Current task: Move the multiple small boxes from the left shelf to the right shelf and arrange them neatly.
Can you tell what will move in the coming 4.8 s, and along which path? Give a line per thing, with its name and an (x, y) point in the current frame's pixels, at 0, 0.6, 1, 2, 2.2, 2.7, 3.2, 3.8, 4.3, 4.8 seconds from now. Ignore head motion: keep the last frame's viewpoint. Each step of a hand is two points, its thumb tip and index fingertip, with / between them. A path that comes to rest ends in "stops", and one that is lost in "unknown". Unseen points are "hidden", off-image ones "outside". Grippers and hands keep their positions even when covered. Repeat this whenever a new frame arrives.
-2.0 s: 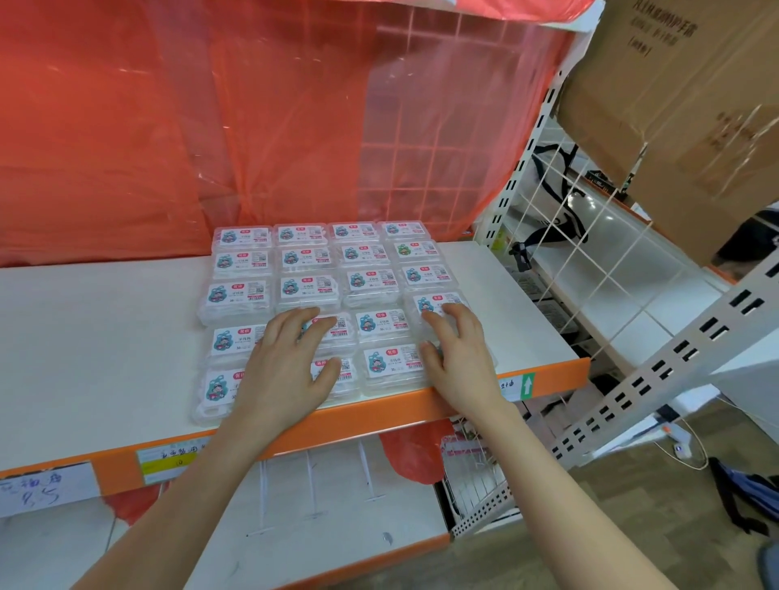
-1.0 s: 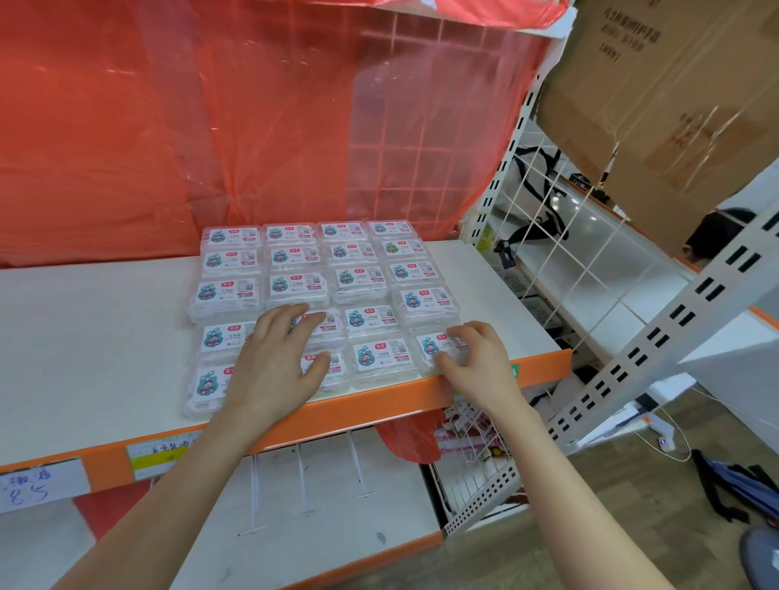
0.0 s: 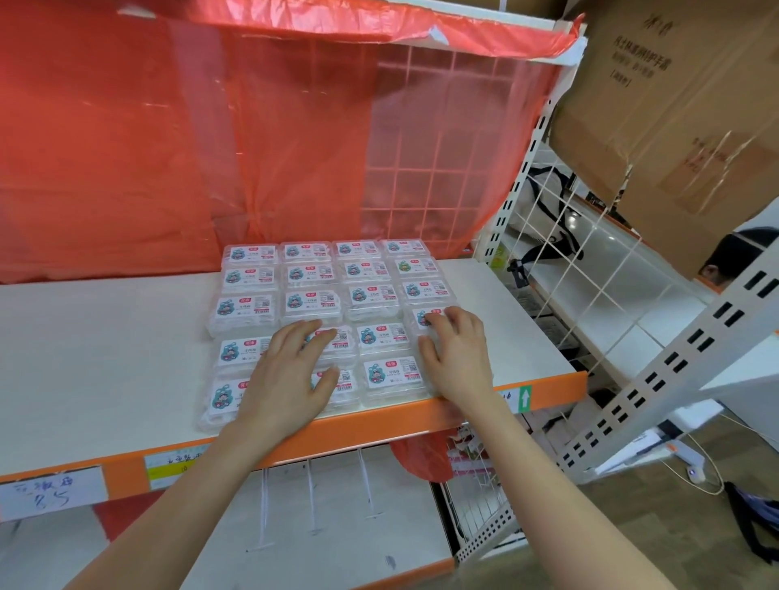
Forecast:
small clear plastic box with label: (327, 342) (328, 341) (327, 341) (358, 336) (378, 332) (384, 326) (383, 326) (375, 322) (375, 322) hidden
left hand: (332, 368)/(329, 334) (332, 368)/(329, 334) (332, 368)/(328, 333) (358, 351)/(359, 318) (377, 345)/(377, 314) (386, 364)/(381, 324) (385, 370)/(380, 326) (303, 344)/(290, 306) outside outside
right hand: (427, 339)/(432, 322) (418, 336)/(438, 312) (418, 335)/(439, 312) (421, 338)/(437, 312) (422, 337)/(435, 313) (423, 338)/(433, 314) (424, 338)/(433, 314) (374, 319)/(385, 294) (72, 403)/(94, 359) outside

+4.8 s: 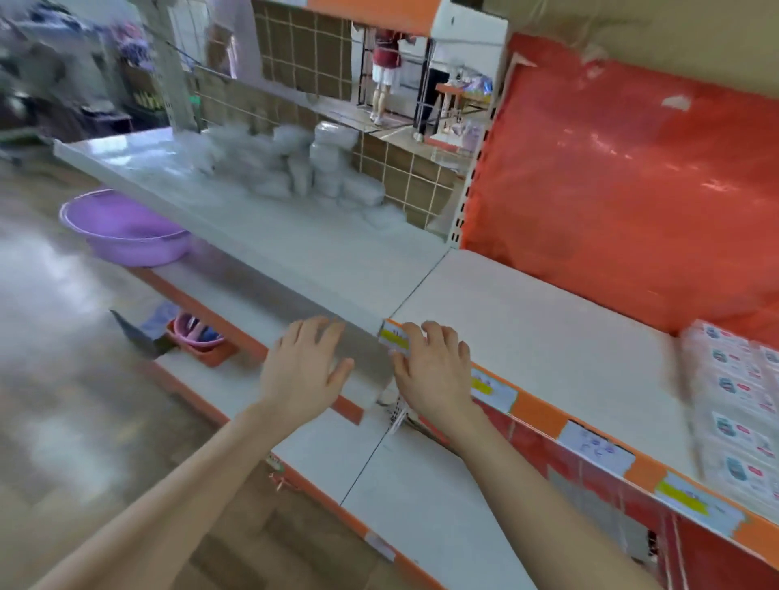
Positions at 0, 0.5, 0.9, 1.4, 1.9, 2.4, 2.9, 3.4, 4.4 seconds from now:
small clear plastic box with label: (362, 189) (362, 189) (362, 189) (362, 189) (364, 188) (344, 208) (326, 221) (302, 220) (308, 214)
small clear plastic box with label: (383, 217) (383, 217) (383, 217) (383, 217) (383, 217) (383, 217) (383, 217) (386, 213) (332, 206)
left hand: (348, 353)/(342, 316) (261, 318)/(254, 292) (290, 249)/(284, 229) (311, 224)/(315, 207) (313, 210)/(322, 195) (338, 216)/(343, 181) (318, 233)/(333, 203) (301, 225)/(312, 200) (316, 215)/(327, 179)
right hand: (394, 347)/(405, 323) (299, 294)/(308, 279) (314, 234)/(321, 217) (339, 212)/(350, 199) (369, 203)/(376, 184) (354, 204)/(354, 211) (345, 207)/(338, 217) (369, 210)/(392, 212) (348, 202)/(332, 205)

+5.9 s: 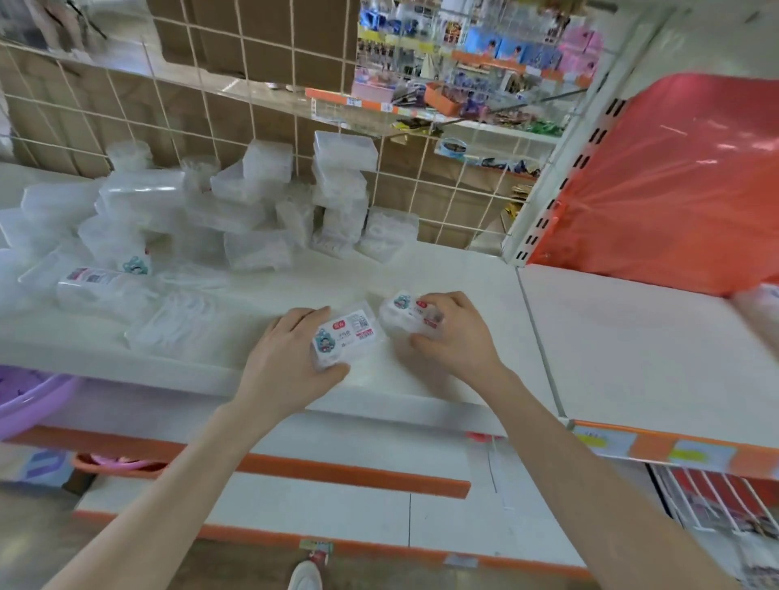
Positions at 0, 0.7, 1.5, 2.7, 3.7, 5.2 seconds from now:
small clear plastic box with label: (344, 337) (650, 512) outside outside outside outside
small clear plastic box with label: (411, 314) (744, 507) outside outside outside outside
left hand: (341, 364)/(324, 305) (665, 559)/(637, 471) outside outside outside outside
right hand: (413, 337)/(418, 299) (735, 536)/(742, 484) outside outside outside outside

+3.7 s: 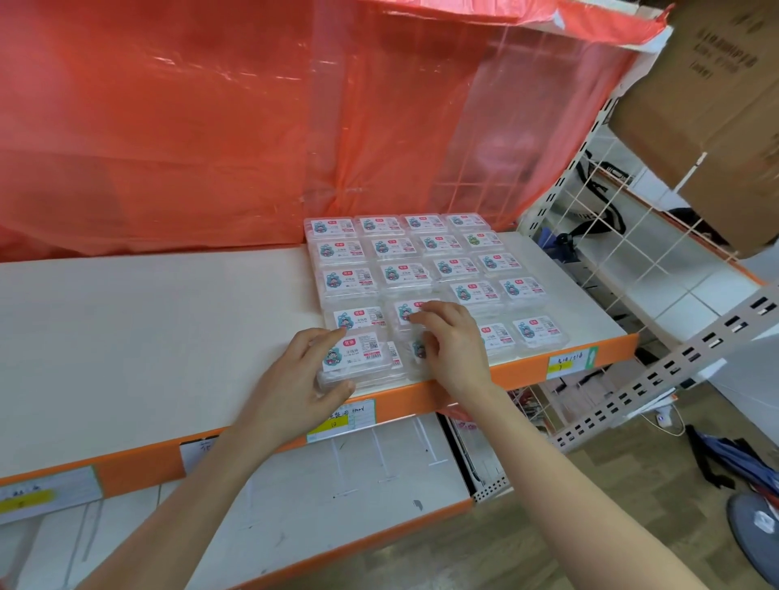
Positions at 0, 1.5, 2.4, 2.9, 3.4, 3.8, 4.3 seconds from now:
small clear plastic box with label: (353, 356) (356, 330) (360, 316) stops
left hand: (349, 379)/(345, 321) (354, 356)/(343, 303) (376, 375)/(363, 330) (385, 365)/(372, 312) (347, 353)/(332, 309) (201, 405)/(173, 364) outside
right hand: (437, 341)/(414, 320) (432, 334)/(417, 312) (427, 337)/(415, 312) (428, 337)/(414, 314) (406, 340)/(395, 304) (253, 382)/(233, 344) outside

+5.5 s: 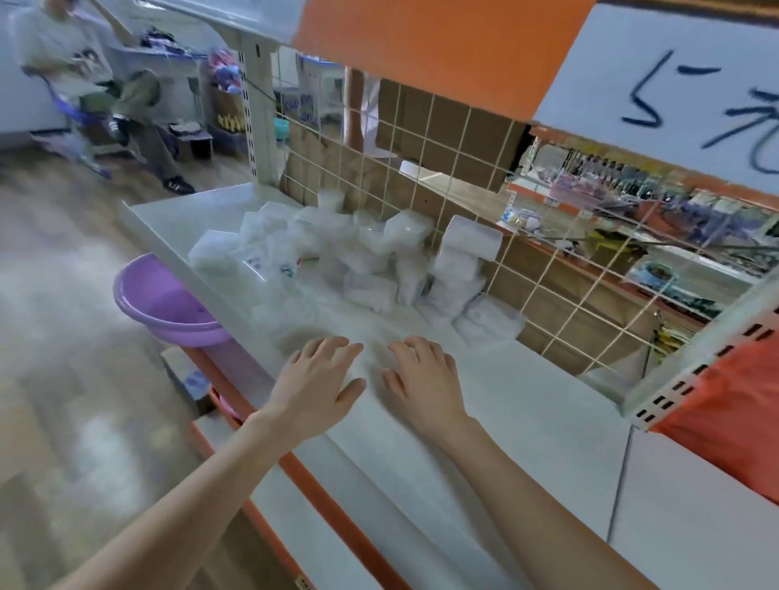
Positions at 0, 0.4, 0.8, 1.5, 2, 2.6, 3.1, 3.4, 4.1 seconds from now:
small clear plastic box with label: (286, 314) (286, 314) (276, 303) (309, 289) (332, 296) (364, 348) (354, 344) stops
small clear plastic box with label: (472, 238) (472, 238) (472, 238) (472, 238) (472, 238) (472, 238) (472, 238) (470, 236) (413, 248)
left hand: (365, 373)/(362, 333) (293, 332)/(289, 305) (286, 320)/(280, 295) (305, 269)/(312, 289) (326, 295)/(331, 294) (353, 364)/(375, 314) (363, 318)/(376, 285) (360, 294)/(369, 266) (350, 294)/(360, 252)
right hand: (387, 363)/(390, 345) (325, 325)/(331, 313) (317, 308)/(314, 307) (343, 295)/(341, 278) (352, 308)/(362, 299) (388, 340)/(386, 331) (443, 264)/(467, 251) (447, 229)/(485, 226) (402, 239)/(400, 246)

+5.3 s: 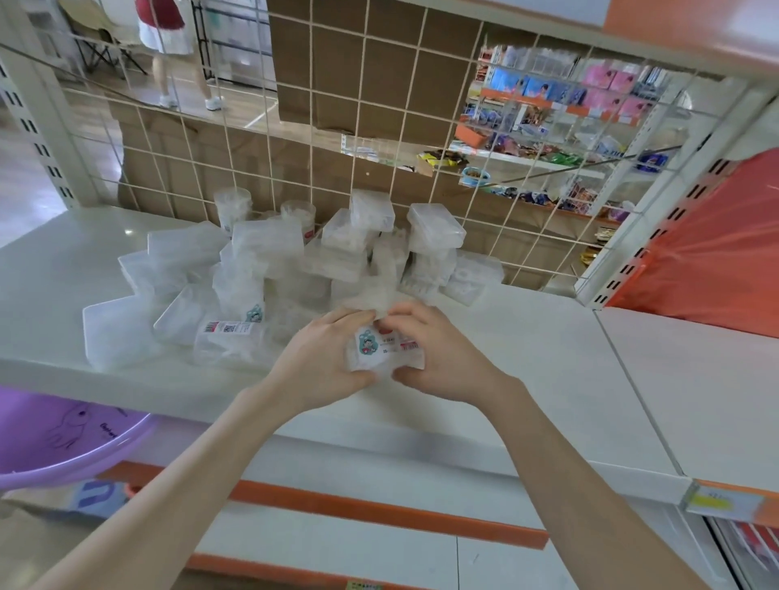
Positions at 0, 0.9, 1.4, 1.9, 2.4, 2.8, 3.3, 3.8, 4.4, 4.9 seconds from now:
small clear plastic box with label: hidden (381, 360) (431, 382) (647, 516) outside outside outside outside outside outside
small clear plastic box with label: (386, 348) (469, 380) (502, 387) (751, 566) outside outside outside outside outside outside
left hand: (378, 369)/(375, 303) (377, 379)/(361, 324) (429, 412)/(406, 349) (652, 556)/(622, 468) outside outside outside outside outside outside
right hand: (390, 371)/(373, 321) (466, 405)/(479, 370) (496, 412)/(511, 374) outside/(763, 558) outside outside outside outside outside outside

